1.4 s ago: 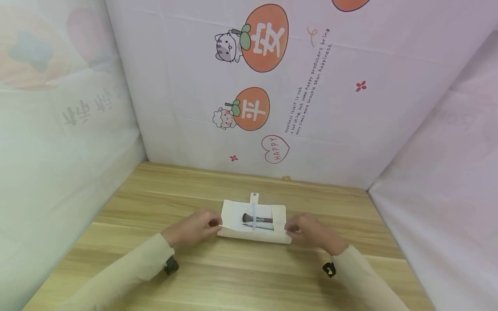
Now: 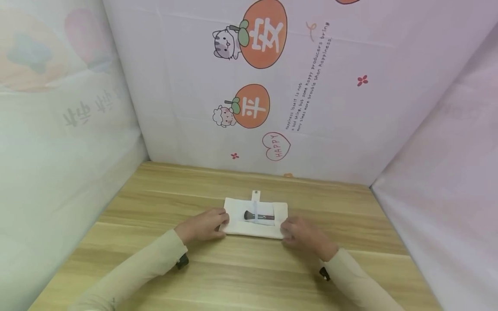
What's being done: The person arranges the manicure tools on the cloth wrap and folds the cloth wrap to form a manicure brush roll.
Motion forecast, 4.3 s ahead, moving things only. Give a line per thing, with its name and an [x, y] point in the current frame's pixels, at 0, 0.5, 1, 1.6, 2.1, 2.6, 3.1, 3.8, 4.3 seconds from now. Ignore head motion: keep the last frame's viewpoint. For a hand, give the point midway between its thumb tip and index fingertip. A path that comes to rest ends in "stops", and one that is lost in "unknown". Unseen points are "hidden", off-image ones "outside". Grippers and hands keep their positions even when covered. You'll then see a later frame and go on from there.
left hand: [230, 231] [233, 223] [232, 210] [232, 204] [241, 210] stops
right hand: [289, 237] [287, 227] [289, 210] [288, 209] [289, 210] [267, 195] [263, 192] [260, 207] [258, 214]

